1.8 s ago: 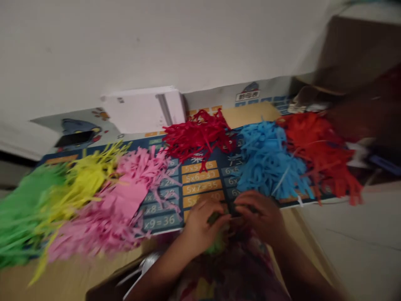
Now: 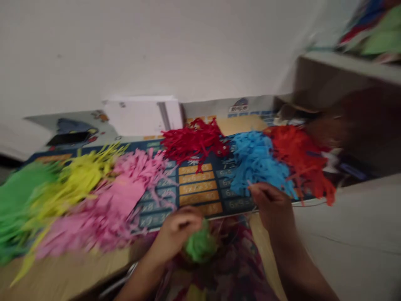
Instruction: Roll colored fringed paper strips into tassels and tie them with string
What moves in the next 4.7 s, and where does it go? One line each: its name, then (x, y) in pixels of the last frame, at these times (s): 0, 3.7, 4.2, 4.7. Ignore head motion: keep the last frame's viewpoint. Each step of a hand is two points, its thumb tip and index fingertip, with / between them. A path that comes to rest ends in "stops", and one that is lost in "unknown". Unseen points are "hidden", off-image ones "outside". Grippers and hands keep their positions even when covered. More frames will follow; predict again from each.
orange fringed paper strip: (296, 155) (295, 152) (318, 138) (281, 129)
white string: (251, 187) (268, 151) stops
right hand: (252, 187)/(250, 191) (301, 140)/(304, 140) (347, 104)/(348, 103) (245, 142)/(243, 143)

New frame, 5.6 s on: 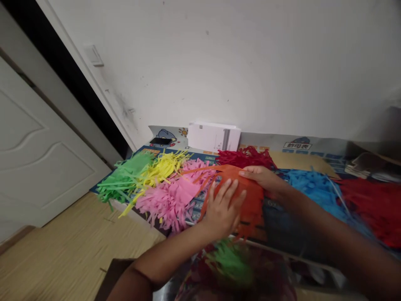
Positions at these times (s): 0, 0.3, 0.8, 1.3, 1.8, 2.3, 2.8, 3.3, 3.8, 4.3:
orange fringed paper strip: (241, 196) (240, 190) (204, 169) (254, 199) (256, 208) (249, 205) (249, 205) (254, 204) (255, 200) (252, 207)
left hand: (238, 214)/(246, 196) (221, 183)/(229, 174) (197, 170)/(202, 161) (238, 209)/(241, 204) (246, 218)/(247, 218) (238, 197)/(236, 197) (238, 197)/(234, 199) (244, 206)/(247, 204) (243, 199)/(244, 198) (241, 204)/(240, 206)
right hand: (237, 175)/(238, 179) (245, 178)/(244, 176) unknown

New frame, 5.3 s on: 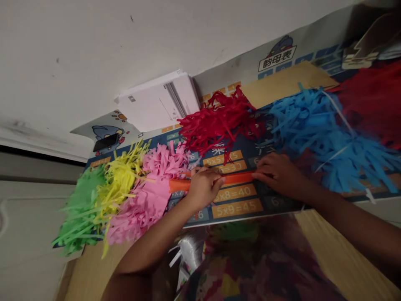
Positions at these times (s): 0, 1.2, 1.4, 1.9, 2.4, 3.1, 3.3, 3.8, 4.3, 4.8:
orange fringed paper strip: (237, 178) (237, 175) (236, 178) (234, 178) (235, 179) (237, 179) (238, 182) (238, 182) (238, 180) (263, 263)
left hand: (224, 179)/(220, 186) (229, 179)/(229, 177) (226, 181)/(226, 182) (219, 178)/(217, 182) (225, 183)/(229, 182) (227, 185)/(230, 185) (227, 186)/(226, 186) (225, 183)/(224, 186) (236, 185)/(235, 184) (242, 247)/(248, 245)
right hand: (252, 174)/(254, 176) (247, 175)/(250, 174) (250, 176)/(251, 180) (253, 171)/(257, 173) (248, 174)/(250, 179) (251, 175)/(250, 178) (253, 175)/(254, 177) (252, 174)/(256, 176) (242, 177)/(246, 181) (247, 245)/(249, 233)

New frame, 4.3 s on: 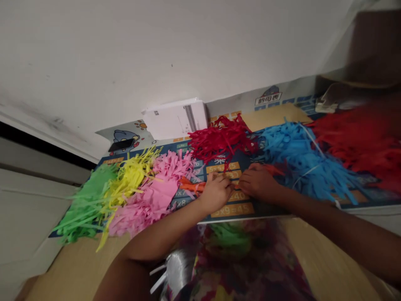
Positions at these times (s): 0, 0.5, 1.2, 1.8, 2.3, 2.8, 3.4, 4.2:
orange fringed paper strip: (235, 186) (248, 228) (218, 213) (208, 219) (214, 232) (218, 228) (225, 215) (224, 216)
left hand: (233, 189)/(232, 189) (234, 214)/(238, 212) (209, 191)/(214, 193) (205, 187)/(209, 193) (218, 191)/(221, 196) (232, 192)/(235, 197) (226, 196)/(231, 201) (226, 196)/(230, 203)
right hand: (239, 183)/(242, 187) (238, 214)/(240, 215) (241, 160)/(239, 164) (250, 137)/(253, 137) unknown

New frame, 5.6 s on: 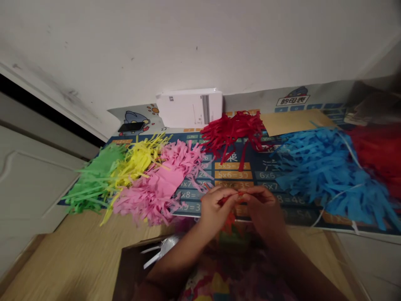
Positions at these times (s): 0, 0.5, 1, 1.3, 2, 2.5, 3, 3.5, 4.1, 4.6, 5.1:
orange fringed paper strip: (230, 213) (231, 213) (232, 216) (234, 215) (239, 217) (241, 211) (235, 211) (235, 210) (241, 210) (234, 216) (225, 223)
white string: (351, 150) (351, 150) (351, 150) (351, 150) (351, 150) (351, 150) (351, 150) (351, 150) (349, 141) (362, 157) (248, 193)
left hand: (237, 193)/(239, 197) (242, 197)/(244, 199) (249, 209)/(247, 204) (245, 207)/(244, 205) (244, 206)/(251, 206) (247, 198)/(253, 199) (246, 194)/(249, 195) (244, 194)/(248, 195) (250, 197)/(253, 200) (242, 190)/(240, 187) (226, 197)/(221, 195)
right hand: (242, 194)/(247, 192) (244, 200)/(246, 195) (245, 205)/(251, 206) (248, 208)/(255, 208) (249, 204)/(250, 205) (252, 197)/(254, 198) (250, 195)/(251, 196) (248, 195)/(249, 195) (343, 126)/(345, 128) (369, 130)/(358, 134) (263, 181)/(261, 180)

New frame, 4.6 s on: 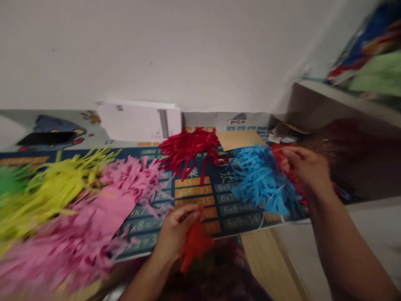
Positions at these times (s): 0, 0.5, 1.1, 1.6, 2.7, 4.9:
orange fringed paper strip: (195, 242) (185, 255) (194, 261) (190, 262) (190, 253) hidden
white string: (280, 167) (210, 210) (211, 212) (213, 194) (204, 217) (278, 185)
left hand: (202, 209)/(201, 206) (185, 223)/(181, 219) (206, 227)/(202, 223) (207, 228)/(203, 227) (195, 220)/(192, 214) (226, 264)/(229, 257)
right hand: (281, 148)/(276, 150) (220, 196)/(219, 195) (208, 213)/(210, 206) (218, 200)/(220, 195) (206, 224)/(210, 219) (266, 156)/(270, 158)

